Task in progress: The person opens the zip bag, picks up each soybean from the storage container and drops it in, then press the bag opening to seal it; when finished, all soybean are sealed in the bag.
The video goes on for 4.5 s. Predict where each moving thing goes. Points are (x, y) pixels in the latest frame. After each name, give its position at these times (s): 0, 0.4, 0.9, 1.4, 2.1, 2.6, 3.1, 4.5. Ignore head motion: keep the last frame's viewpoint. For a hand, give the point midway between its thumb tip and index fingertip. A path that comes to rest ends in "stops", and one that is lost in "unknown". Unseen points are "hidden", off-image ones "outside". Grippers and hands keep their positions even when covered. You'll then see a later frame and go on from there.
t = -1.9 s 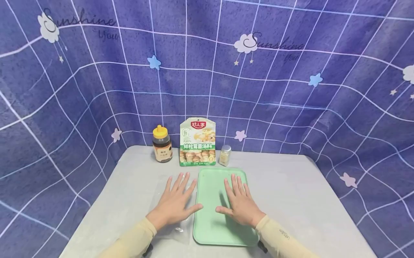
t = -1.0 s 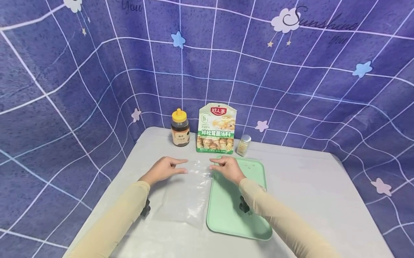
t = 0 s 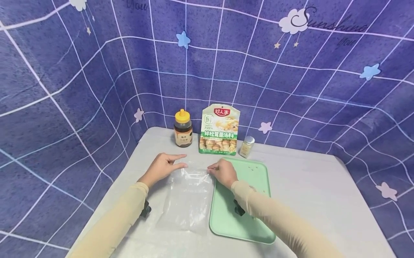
clear plastic zip bag: (189, 196) (190, 204) (198, 211) (203, 218) (209, 220) (208, 219) (212, 218) (214, 222)
left hand: (182, 160) (179, 162) (178, 170) (186, 165) (205, 180) (204, 181) (208, 179) (206, 177)
right hand: (203, 170) (202, 171) (209, 171) (210, 174) (211, 180) (211, 181) (212, 180) (209, 184)

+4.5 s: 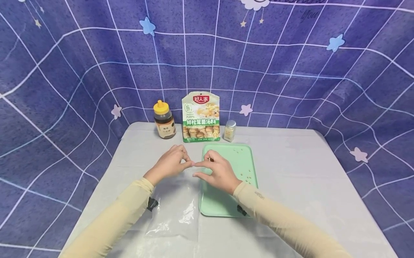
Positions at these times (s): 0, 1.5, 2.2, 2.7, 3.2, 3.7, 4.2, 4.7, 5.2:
clear plastic zip bag: (176, 201) (181, 199) (183, 195) (182, 195) (183, 198) (185, 196) stops
small yellow soybean: hidden hidden hidden hidden hidden hidden (250, 168) (248, 169) (205, 159)
left hand: (188, 165) (175, 169) (174, 163) (170, 167) (178, 166) (180, 174) (181, 173) stops
right hand: (190, 171) (186, 171) (181, 173) (179, 171) (180, 177) (195, 170) (246, 165) (244, 168) (201, 159)

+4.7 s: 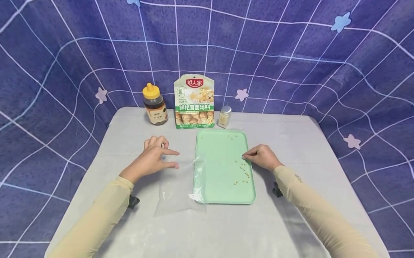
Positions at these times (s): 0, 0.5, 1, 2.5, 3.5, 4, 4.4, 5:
small yellow soybean: (243, 158) (199, 149) (202, 139) (184, 149) hidden hidden hidden hidden
small yellow soybean: hidden hidden hidden hidden (201, 138) (201, 140) (176, 140) (173, 148)
right hand: (239, 157) (196, 149) (197, 138) (180, 148) (195, 136) (195, 139) (172, 140) (169, 147)

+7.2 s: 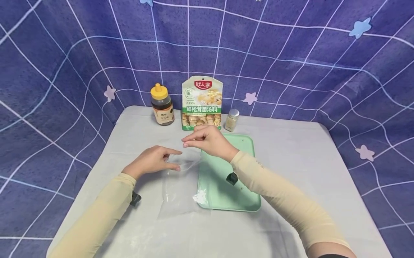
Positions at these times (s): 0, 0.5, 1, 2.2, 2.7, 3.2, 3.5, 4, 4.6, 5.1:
small yellow soybean: hidden hidden hidden (241, 140) (216, 131) (184, 142) hidden hidden hidden hidden
right hand: (179, 143) (175, 145) (195, 137) (237, 138) (211, 131) (181, 142) (187, 140) (224, 143) (236, 166) (235, 161)

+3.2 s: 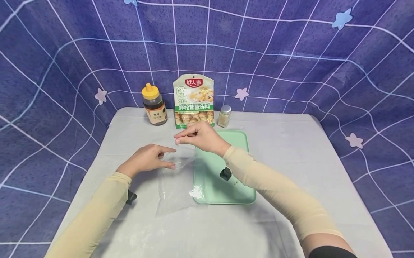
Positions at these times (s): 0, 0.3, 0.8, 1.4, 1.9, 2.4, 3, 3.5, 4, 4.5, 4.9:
small yellow soybean: hidden hidden hidden (235, 161) (233, 157) (190, 133) (174, 139) hidden hidden hidden hidden
right hand: (172, 140) (178, 137) (216, 139) (230, 161) (228, 157) (186, 134) (170, 139) (200, 140) (239, 157) (242, 163) (240, 164)

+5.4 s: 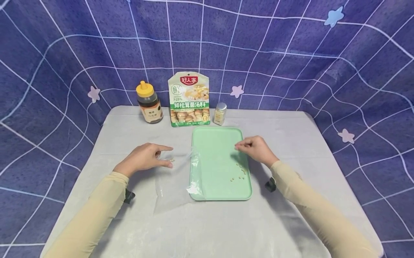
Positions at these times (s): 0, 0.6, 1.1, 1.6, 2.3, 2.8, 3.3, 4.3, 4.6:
small yellow soybean: (235, 148) (170, 132) hidden hidden hidden hidden hidden hidden hidden
small yellow soybean: hidden hidden hidden hidden (238, 160) (225, 143) (176, 139) hidden hidden
right hand: (230, 148) (167, 133) (174, 133) (223, 147) (234, 161) (220, 143) (173, 140) (232, 158) (235, 161)

